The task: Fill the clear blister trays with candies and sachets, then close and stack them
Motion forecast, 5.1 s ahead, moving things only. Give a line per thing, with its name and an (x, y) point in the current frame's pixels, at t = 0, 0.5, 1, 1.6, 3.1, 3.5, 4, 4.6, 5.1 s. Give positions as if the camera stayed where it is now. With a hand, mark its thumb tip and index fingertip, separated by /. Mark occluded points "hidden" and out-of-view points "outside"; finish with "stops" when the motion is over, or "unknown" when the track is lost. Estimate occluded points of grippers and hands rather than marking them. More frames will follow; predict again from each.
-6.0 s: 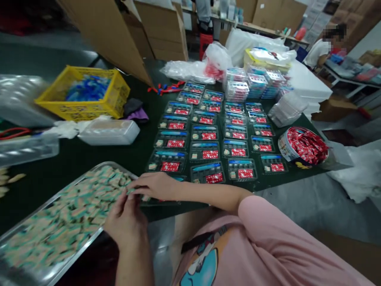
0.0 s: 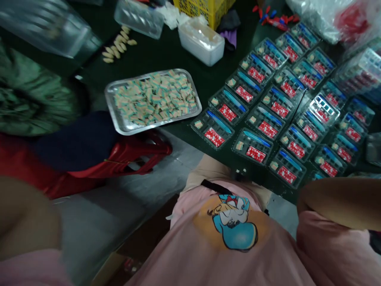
small stack of beige and teal candies: hidden hidden (175, 104) (172, 103) (173, 109) (171, 109) (170, 112) stops

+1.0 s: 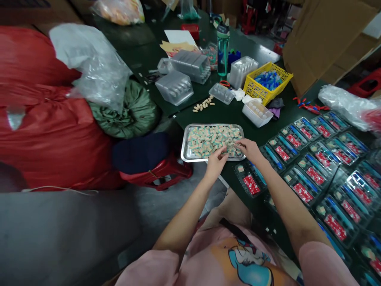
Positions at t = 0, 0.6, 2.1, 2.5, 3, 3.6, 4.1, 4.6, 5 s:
right hand: (237, 147)/(233, 144) (233, 149)/(232, 145) (231, 154)/(229, 147) (230, 155)/(227, 147) (231, 153)/(230, 152) (230, 152)/(226, 149) stops

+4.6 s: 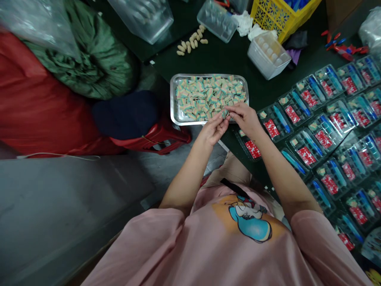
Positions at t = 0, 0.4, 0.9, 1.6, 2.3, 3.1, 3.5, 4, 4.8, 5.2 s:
small stack of beige and teal candies: (225, 114) (228, 115) (235, 117) (271, 127) (327, 144) outside outside hidden hidden hidden
left hand: (223, 117)/(225, 110) (225, 116)/(227, 110) (231, 118)/(233, 111) (269, 126)/(272, 120) (330, 149)/(327, 136) (333, 141)/(331, 130) (345, 134)/(352, 123) (339, 131)/(342, 120) (227, 106)/(225, 97) (227, 106)/(233, 103)
right hand: (228, 113)/(222, 110) (231, 113)/(225, 111) (240, 115)/(233, 113) (278, 126)/(274, 125) (326, 148)/(324, 145) outside outside unknown

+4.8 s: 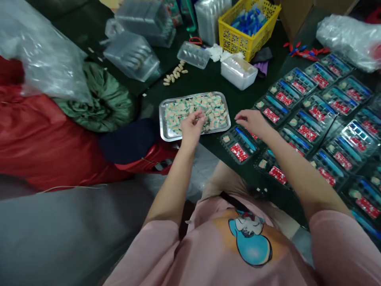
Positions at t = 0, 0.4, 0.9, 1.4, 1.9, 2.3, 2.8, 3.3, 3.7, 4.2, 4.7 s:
small stack of beige and teal candies: hidden hidden hidden hidden (209, 119) (210, 120) (203, 120) (203, 120) (204, 121) (211, 117) (237, 107)
left hand: (205, 118)/(203, 112) (208, 119)/(213, 115) (208, 121)/(211, 120) (200, 117)/(202, 115) (207, 120)/(208, 117) (211, 122)/(209, 118) (204, 123)/(204, 121) (205, 123)/(204, 121) (205, 124)/(204, 121) (212, 120)/(209, 116) (239, 114)/(233, 101)
right hand: (239, 121)/(236, 120) (223, 120)/(223, 118) (221, 116)/(218, 116) (220, 119)/(218, 117) (209, 121)/(211, 119) (212, 121)/(213, 119) (223, 124)/(223, 123) (225, 115)/(224, 113) (223, 119)/(222, 117) (212, 117)/(212, 118) (236, 111)/(236, 109)

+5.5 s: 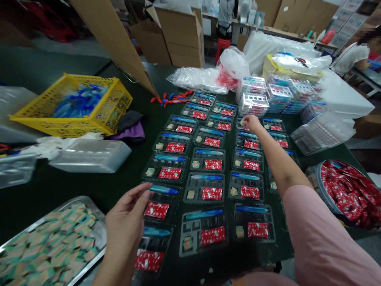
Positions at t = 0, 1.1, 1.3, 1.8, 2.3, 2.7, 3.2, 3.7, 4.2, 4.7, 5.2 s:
left hand: (153, 193)/(146, 185) (142, 202)/(141, 194) (125, 233)/(128, 223) outside outside outside outside outside/(38, 283) outside outside outside
right hand: (243, 123)/(242, 122) (239, 125)/(239, 128) (220, 128)/(223, 128) (102, 226)/(101, 222) (101, 233)/(105, 221) (92, 242)/(92, 240) outside/(51, 274) outside/(47, 281) outside/(36, 280) outside/(43, 277) outside/(47, 277)

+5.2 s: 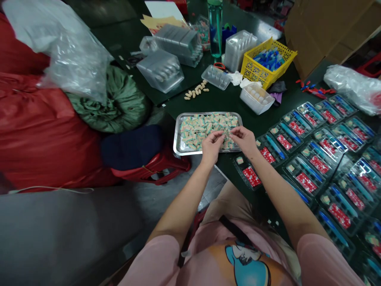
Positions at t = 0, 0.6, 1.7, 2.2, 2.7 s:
small stack of beige and teal candies: (226, 133) (225, 135) (249, 130) (318, 160) (363, 163)
right hand: (228, 135)/(231, 133) (226, 136)/(229, 134) (249, 133)/(248, 128) (317, 161)/(316, 159) (368, 166)/(363, 164)

